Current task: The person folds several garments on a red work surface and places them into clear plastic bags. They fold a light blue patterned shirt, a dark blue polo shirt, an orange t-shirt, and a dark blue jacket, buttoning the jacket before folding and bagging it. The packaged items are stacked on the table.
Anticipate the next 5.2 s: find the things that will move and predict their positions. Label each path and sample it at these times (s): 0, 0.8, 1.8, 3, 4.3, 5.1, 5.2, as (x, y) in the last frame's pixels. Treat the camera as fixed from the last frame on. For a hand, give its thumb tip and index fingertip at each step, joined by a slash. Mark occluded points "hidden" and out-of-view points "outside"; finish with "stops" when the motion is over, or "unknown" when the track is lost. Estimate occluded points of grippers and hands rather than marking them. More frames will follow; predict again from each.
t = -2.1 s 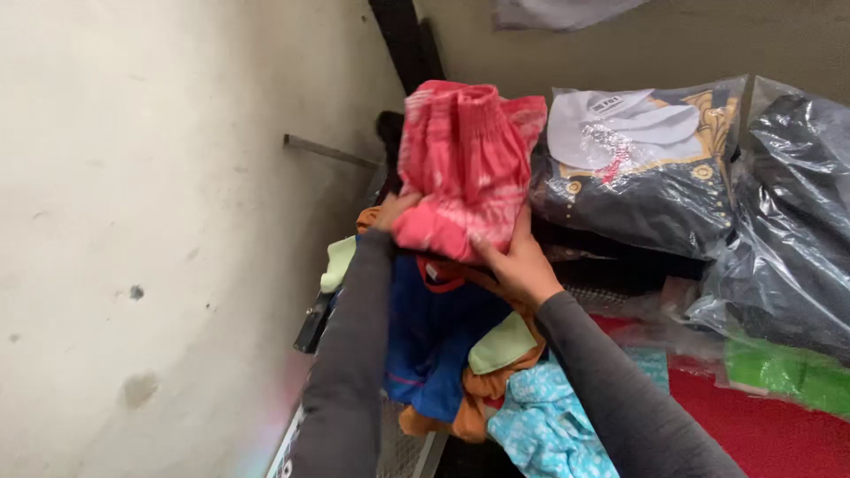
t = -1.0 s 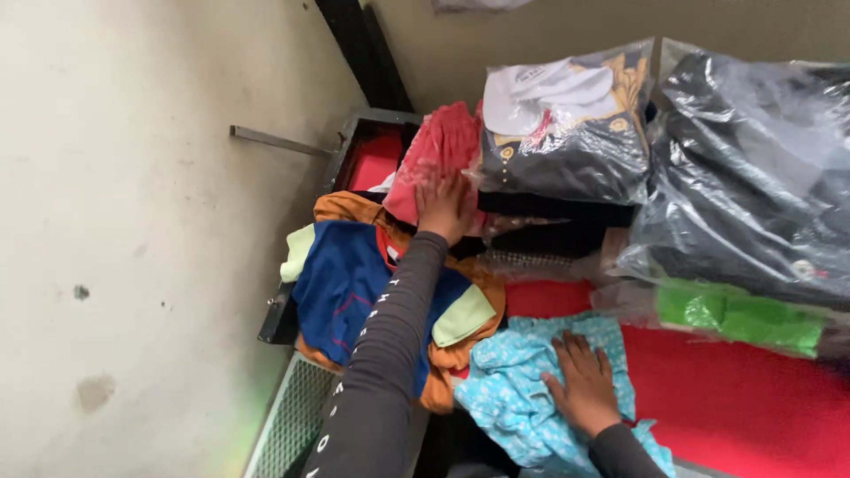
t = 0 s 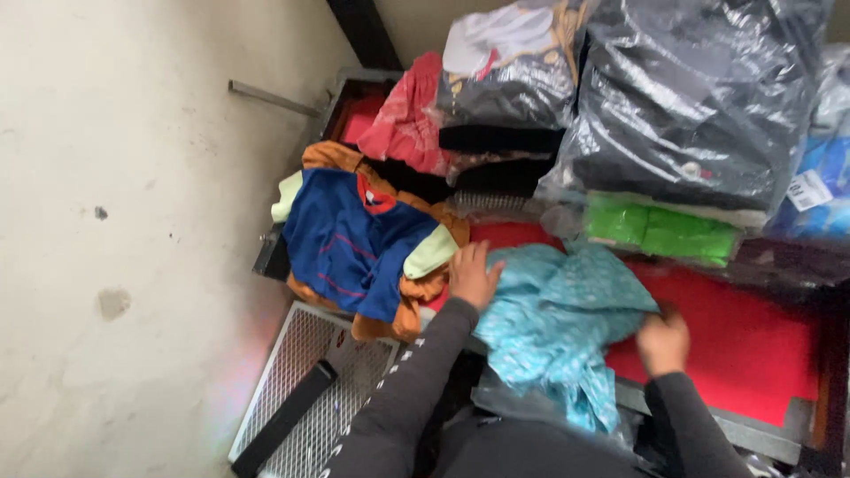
light blue patterned garment: (558, 321) (556, 312) (565, 327) (583, 321) (610, 320) (588, 322) (588, 323)
left hand: (503, 263)/(485, 244) (459, 240)/(447, 224) (492, 280)/(486, 260) (479, 352)/(475, 331) (491, 310)/(491, 299) (489, 340)/(480, 326) (498, 328)/(480, 316)
right hand: (645, 309)/(647, 303) (731, 318)/(730, 312) (691, 334)/(691, 327) (682, 377)/(677, 338) (808, 330)/(797, 327) (637, 299)/(635, 285) (615, 291)/(614, 274)

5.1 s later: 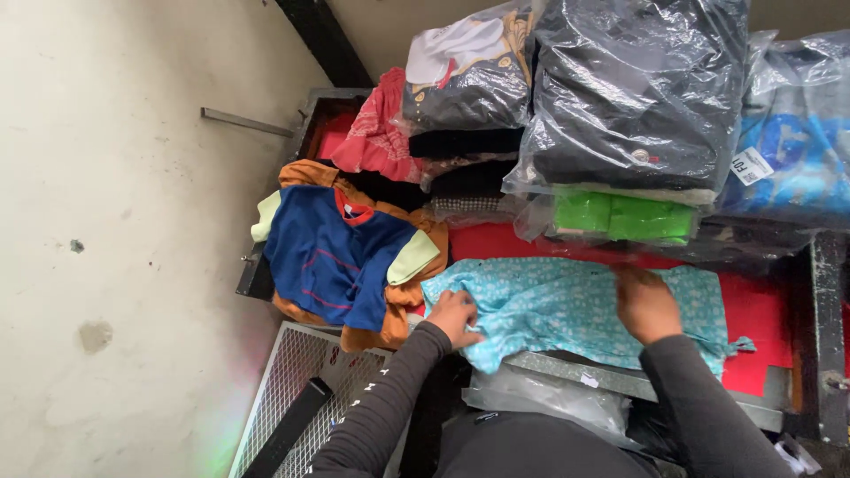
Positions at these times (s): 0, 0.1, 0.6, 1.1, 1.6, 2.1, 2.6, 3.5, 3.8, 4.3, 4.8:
light blue patterned garment: (571, 309) (571, 310) (570, 311) (569, 312) (575, 315) (575, 310) (578, 308) (586, 306) (594, 289) (593, 297) (597, 325)
left hand: (480, 339)/(470, 325) (488, 325)/(470, 315) (466, 325)/(466, 314) (483, 350)/(479, 329) (438, 349)/(448, 333) (480, 350)/(477, 327) (478, 320)/(469, 323) (442, 249)/(439, 254) (514, 330)/(489, 323) (447, 337)/(461, 319) (452, 322)/(449, 312)
right hand: (618, 285)/(615, 272) (597, 279)/(595, 262) (604, 290)/(606, 283) (608, 290)/(609, 283) (670, 378)/(642, 331) (631, 359)/(647, 351) (638, 350)/(655, 324) (682, 286)/(700, 290) (624, 333)/(638, 318) (678, 363)/(680, 354) (751, 402)/(728, 389)

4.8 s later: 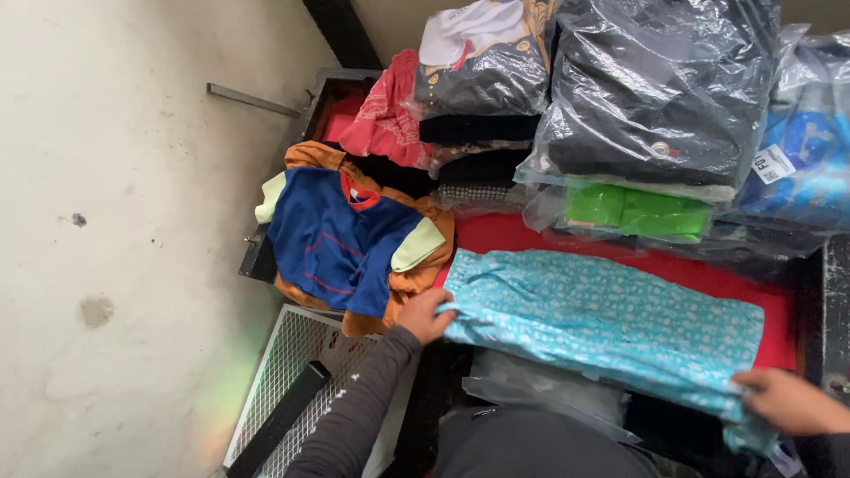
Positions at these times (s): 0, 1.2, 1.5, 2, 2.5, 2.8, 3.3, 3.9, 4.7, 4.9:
light blue patterned garment: (600, 319) (575, 303) (565, 297) (623, 304) (607, 303) (607, 304) (528, 283) (449, 263) (398, 99) (396, 97)
left hand: (454, 311)/(452, 301) (482, 300)/(481, 291) (494, 299)/(481, 297) (575, 290)/(571, 254) (545, 286)/(540, 292) (575, 308)/(553, 292) (511, 299)/(475, 274) (426, 275)/(416, 255) (411, 144)/(405, 126) (415, 149)/(406, 123)
right hand: (750, 400)/(728, 387) (637, 304)/(669, 295) (568, 338)/(576, 304) (643, 325)/(668, 336) (664, 323)/(694, 323) (606, 334)/(649, 342) (577, 299)/(598, 292) (467, 293)/(481, 262) (426, 105)/(445, 70) (415, 122)/(433, 77)

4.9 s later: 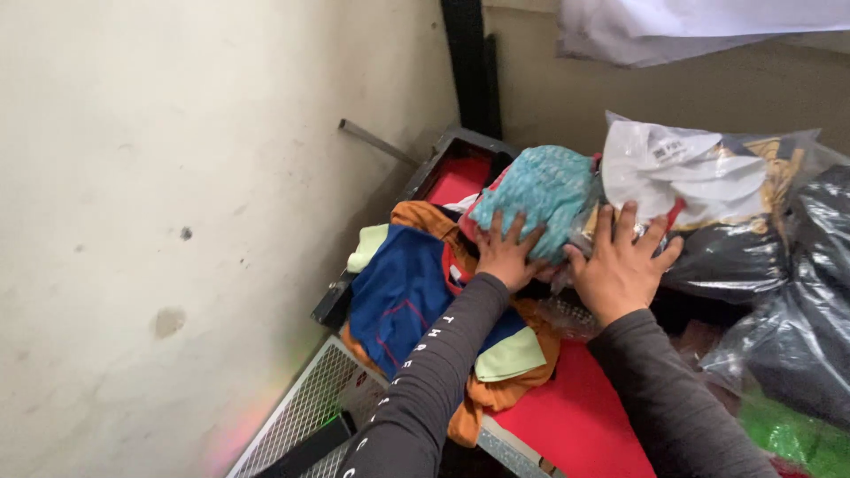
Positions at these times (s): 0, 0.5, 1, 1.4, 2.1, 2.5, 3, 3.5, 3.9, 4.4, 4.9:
dark blue shirt with red collar: (405, 297) (413, 307) (592, 427) outside outside (627, 462) outside outside outside outside (664, 477)
left hand: (545, 262)/(542, 227) (471, 319)/(461, 318) (628, 448)/(645, 469) outside/(754, 462) (629, 455)/(619, 428) (611, 436)/(593, 396) outside (587, 444)/(602, 440) outside (608, 477)/outside outside/(591, 458)
right hand: (569, 250)/(609, 209) (535, 314)/(540, 300) outside outside outside outside outside outside outside outside outside

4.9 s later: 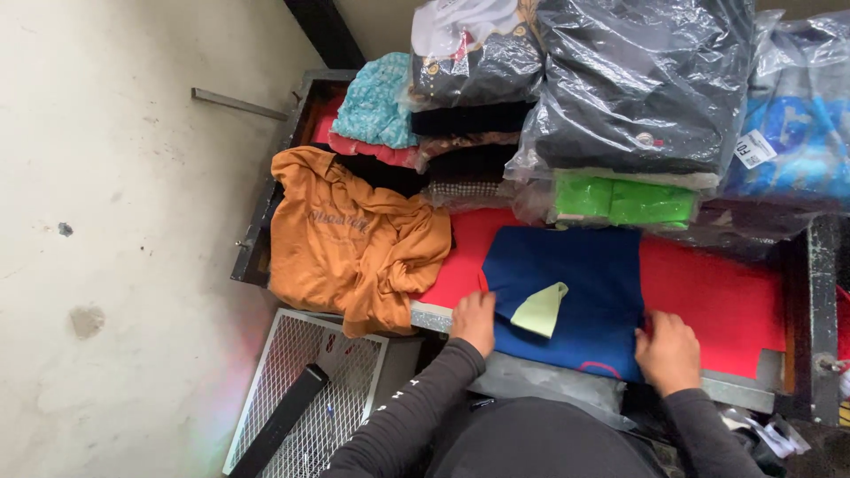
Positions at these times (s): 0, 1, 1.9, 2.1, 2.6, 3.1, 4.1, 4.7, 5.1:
dark blue shirt with red collar: (567, 300) (558, 303) (561, 320) (559, 323) (557, 317) (541, 308) (569, 316) (532, 296) (431, 248)
left hand: (484, 319)/(492, 295) (515, 241)/(498, 230) (528, 262)/(524, 257) (507, 286)/(500, 279) (511, 294)/(487, 278) (517, 296)/(492, 286) (551, 293)/(530, 279) (501, 298)/(495, 294) (399, 244)/(401, 241)
right hand: (639, 333)/(649, 316) (594, 253)/(589, 225) (555, 289)/(570, 268) (566, 285)/(585, 277) (596, 305)/(629, 308) (520, 321)/(552, 282) (612, 298)/(644, 319) (541, 328)/(561, 305) (448, 282)/(456, 243)

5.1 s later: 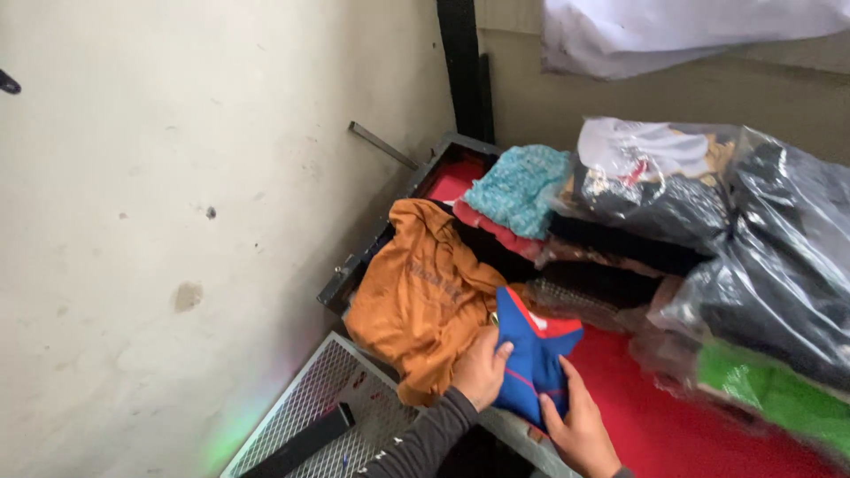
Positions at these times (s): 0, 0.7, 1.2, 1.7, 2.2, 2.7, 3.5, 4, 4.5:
dark blue shirt with red collar: (534, 356) (512, 179) (515, 176) (512, 184) stops
orange t-shirt: (422, 299) (422, 299) (422, 299) (442, 303) (515, 372) (573, 417) outside (648, 476) outside
left hand: (508, 343)/(507, 338) (533, 232)/(538, 190) (552, 205)/(542, 183) (482, 305)/(473, 301) (579, 428)/(578, 433) (668, 438)/(658, 448) outside/(694, 475) (537, 425)/(534, 414) (587, 390)/(587, 358)
right hand: (542, 400)/(561, 360) (553, 204)/(585, 171) (554, 229)/(585, 183) (556, 234)/(575, 201) (641, 426)/(627, 414) outside outside (673, 433)/(675, 392) outside

